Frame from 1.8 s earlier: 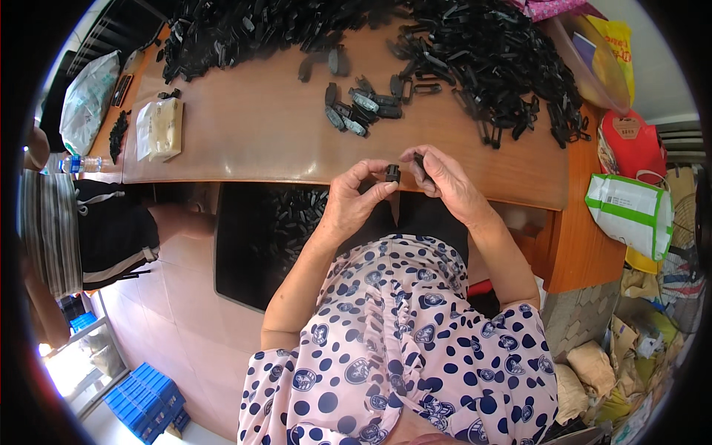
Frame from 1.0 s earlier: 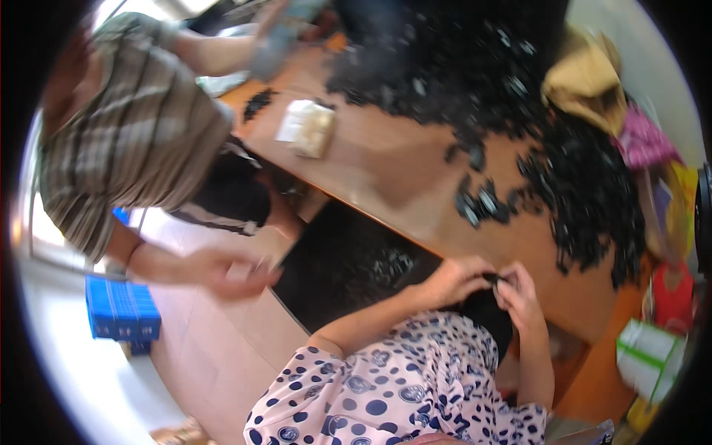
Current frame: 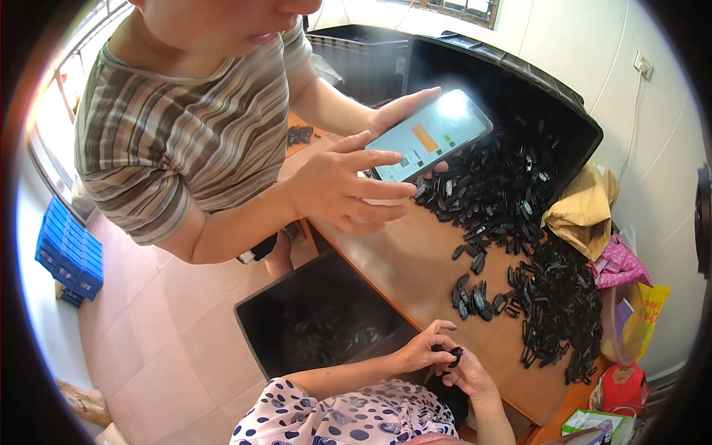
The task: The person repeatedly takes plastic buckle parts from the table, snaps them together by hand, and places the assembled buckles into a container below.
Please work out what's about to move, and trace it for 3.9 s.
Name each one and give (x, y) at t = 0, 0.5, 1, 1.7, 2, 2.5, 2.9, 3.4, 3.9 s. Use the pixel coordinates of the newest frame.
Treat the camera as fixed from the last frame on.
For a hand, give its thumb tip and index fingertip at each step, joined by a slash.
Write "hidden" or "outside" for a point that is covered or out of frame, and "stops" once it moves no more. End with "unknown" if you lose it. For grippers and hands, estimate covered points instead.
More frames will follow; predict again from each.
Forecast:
black buckle body: (455, 354) (436, 345) hidden hidden hidden hidden hidden hidden hidden
black buckle loop: (457, 359) (439, 349) hidden hidden hidden hidden hidden hidden hidden
left hand: (450, 359)/(455, 350) (434, 350)/(438, 348) (382, 333)/(378, 325) (425, 364)/(415, 371) stops
right hand: (462, 352)/(447, 347) (444, 349)/(426, 354) (475, 329)/(474, 331) stops

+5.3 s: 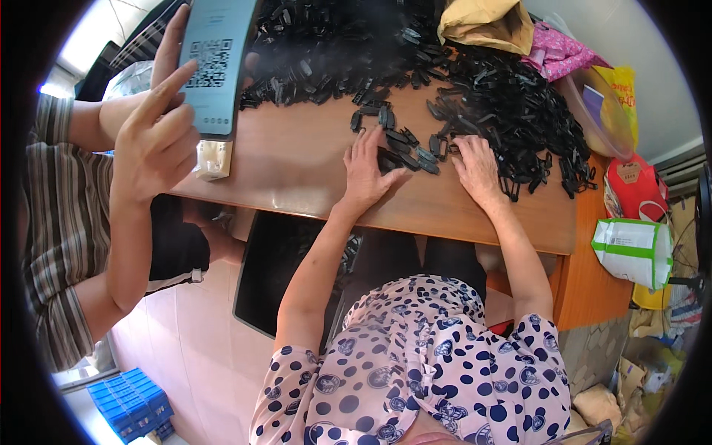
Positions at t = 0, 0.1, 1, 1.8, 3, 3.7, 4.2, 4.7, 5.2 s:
black buckle body: (386, 164) (359, 155) (379, 175) (396, 206) (415, 246) hidden hidden hidden hidden
black buckle loop: hidden hidden (448, 153) (413, 212) (426, 250) hidden hidden hidden hidden
black buckle body: hidden hidden hidden (386, 163) (386, 163) (386, 163) (388, 169) (417, 212) (422, 234)
black buckle loop: hidden hidden hidden (474, 167) (474, 167) (474, 167) (465, 162) (432, 214) (430, 240)
left hand: (394, 163)/(379, 130) (373, 158)/(360, 134) (383, 180)/(376, 173) (395, 215)/(395, 202) (417, 254)/(414, 241) (418, 217)/(421, 215) (379, 177)/(381, 170) (413, 220)/(411, 208) (420, 240)/(419, 227)
right hand: (457, 156)/(459, 141) (453, 151)/(454, 138) (452, 156)/(449, 146) (419, 208)/(414, 204) (430, 242)/(428, 242) (432, 231)/(425, 231) (461, 168)/(468, 162) (434, 213)/(433, 208) (433, 231)/(434, 229)

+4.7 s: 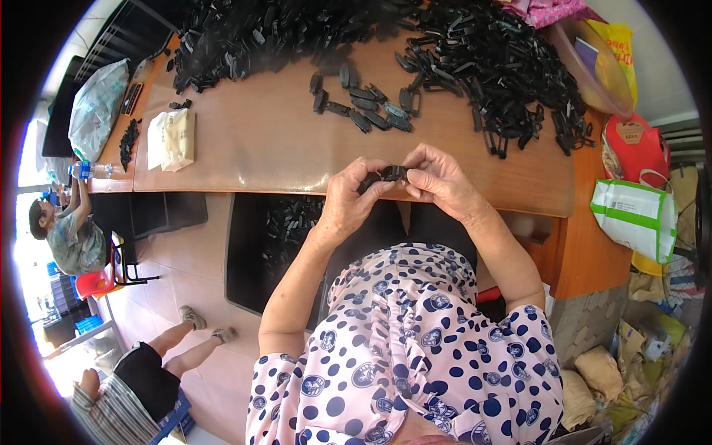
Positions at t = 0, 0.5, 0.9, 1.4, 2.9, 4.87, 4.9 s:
black buckle body: (390, 174) (396, 199) (399, 192) (396, 199) hidden hidden hidden
black buckle loop: (405, 176) (406, 205) (406, 202) (404, 202) hidden hidden hidden
black buckle loop: hidden hidden hidden hidden (458, 131) (403, 189) (403, 189)
left hand: (388, 183)/(385, 169) (397, 205)/(394, 191) (401, 207)/(396, 193) (404, 212)/(404, 203) (383, 423)/outside (388, 197)/(393, 176) (388, 198)/(392, 178)
right hand: (410, 174)/(409, 169) (410, 195)/(413, 192) (406, 191)/(384, 190) (410, 209)/(388, 202) (463, 126)/(452, 115) (410, 183)/(408, 179) (410, 185)/(408, 181)

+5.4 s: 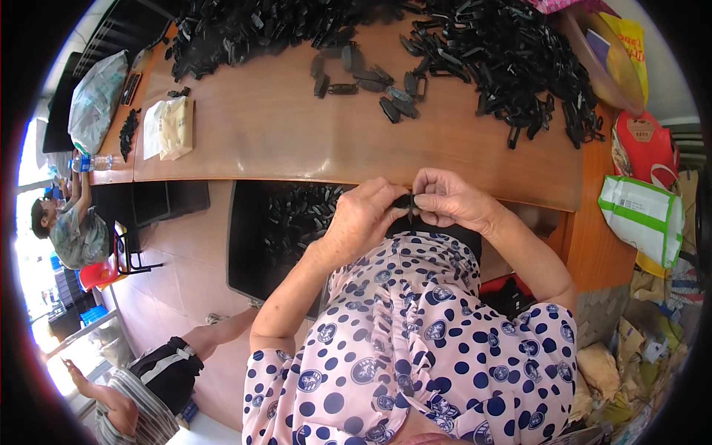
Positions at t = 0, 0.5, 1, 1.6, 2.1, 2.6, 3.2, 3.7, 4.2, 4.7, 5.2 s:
black buckle body: (403, 201) (427, 194) hidden hidden hidden hidden hidden hidden hidden hidden hidden
black buckle loop: (413, 207) (433, 208) hidden hidden hidden hidden hidden hidden hidden hidden hidden
black buckle body: (389, 109) (389, 109) (389, 109) (374, 126) (383, 171) (388, 189) (407, 196) (379, 211) (382, 208) (358, 186) (347, 209)
black buckle loop: (513, 137) (513, 137) (513, 137) (474, 142) (397, 173) (397, 191) (416, 200) (385, 215) (388, 210) (361, 191) (351, 211)
left hand: (402, 211)/(406, 192) (426, 204)/(430, 189) (391, 139)/(392, 136) (373, 124)/(383, 120) (378, 180)/(383, 160) (389, 195)/(388, 178) (404, 207)/(404, 187) (385, 221)/(396, 203) (387, 211)/(385, 195) (365, 206)/(355, 199) (358, 218)/(354, 196)
right hand: (416, 199)/(416, 199) (442, 196)/(405, 185) (490, 158)/(504, 138) (482, 135)/(472, 124) (405, 164)/(400, 161) (407, 183)/(404, 180) (414, 199)/(398, 188) (386, 217)/(362, 213) (386, 218)/(387, 216) (367, 195)/(358, 184) (359, 218)/(351, 215)

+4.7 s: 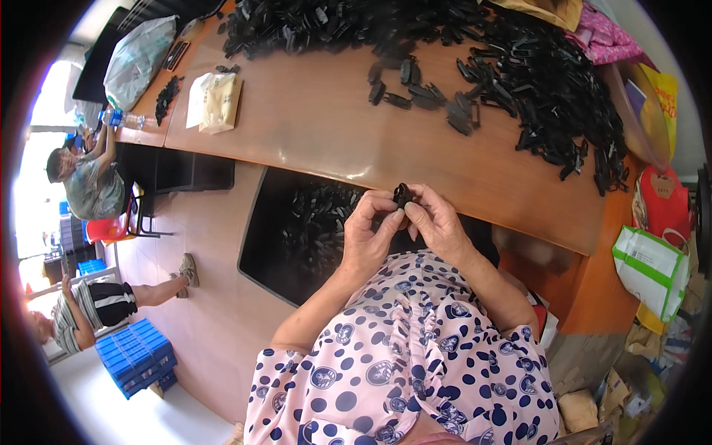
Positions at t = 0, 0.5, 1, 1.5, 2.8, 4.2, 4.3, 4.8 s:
black buckle body: (402, 196) (386, 215) hidden hidden hidden hidden hidden hidden
black buckle loop: (405, 200) (392, 218) hidden hidden hidden hidden hidden hidden
black buckle body: (459, 125) (459, 125) (459, 125) (459, 125) (445, 142) (447, 200) (448, 199) (450, 217)
black buckle loop: hidden hidden hidden hidden (467, 127) (458, 203) (458, 202) (458, 224)
left hand: (404, 216)/(396, 207) (395, 226)/(395, 204) (381, 226)/(383, 216) (370, 175)/(369, 156) (451, 153)/(437, 140) (443, 203)/(448, 188) (442, 202)/(447, 187) (448, 224)/(451, 208)
right hand: (408, 206)/(400, 193) (395, 226)/(387, 222) (384, 245)/(382, 222) (514, 160)/(524, 151) (465, 132)/(463, 121) (463, 200)/(463, 196) (463, 200)/(463, 195) (460, 216)/(462, 217)

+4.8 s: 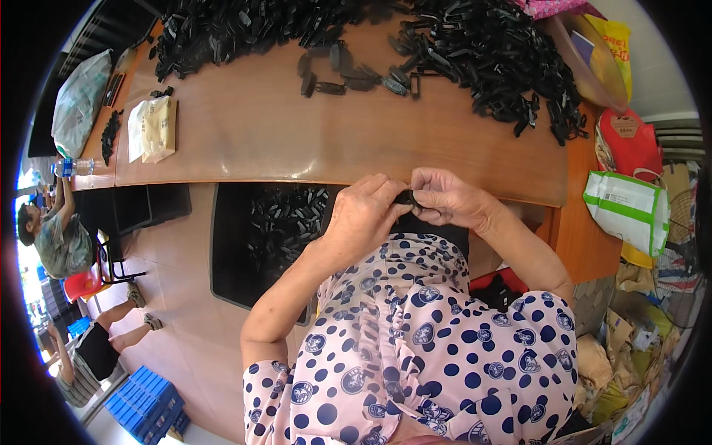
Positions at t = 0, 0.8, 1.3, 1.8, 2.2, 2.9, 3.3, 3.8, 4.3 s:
black buckle body: (404, 197) (410, 136) hidden hidden hidden hidden hidden hidden hidden
black buckle loop: (415, 202) (412, 148) hidden hidden hidden hidden hidden hidden hidden
black buckle body: (394, 86) (394, 86) (397, 82) (409, 145) (407, 163) (423, 162) (427, 145) hidden hidden
black buckle loop: (415, 86) (415, 86) (415, 85) (429, 148) (422, 165) (428, 173) (433, 150) hidden hidden
black buckle body: hidden hidden hidden (397, 76) (397, 76) (397, 76) (400, 77) (403, 78) (415, 124)
left hand: (404, 205)/(404, 187) (410, 135)/(419, 143) (388, 97)/(394, 89) (406, 155)/(400, 139) (401, 171)/(402, 155) (420, 173)/(414, 158) (434, 151)/(434, 148) (387, 79)/(393, 70) (413, 136)/(409, 118)
right hand: (415, 194)/(418, 195) (417, 152)/(407, 174) (424, 95)/(424, 79) (437, 142)/(428, 138) (428, 162)/(425, 158) (428, 155)/(407, 160) (441, 154)/(415, 167) (488, 122)/(483, 114) (481, 114)/(476, 106)

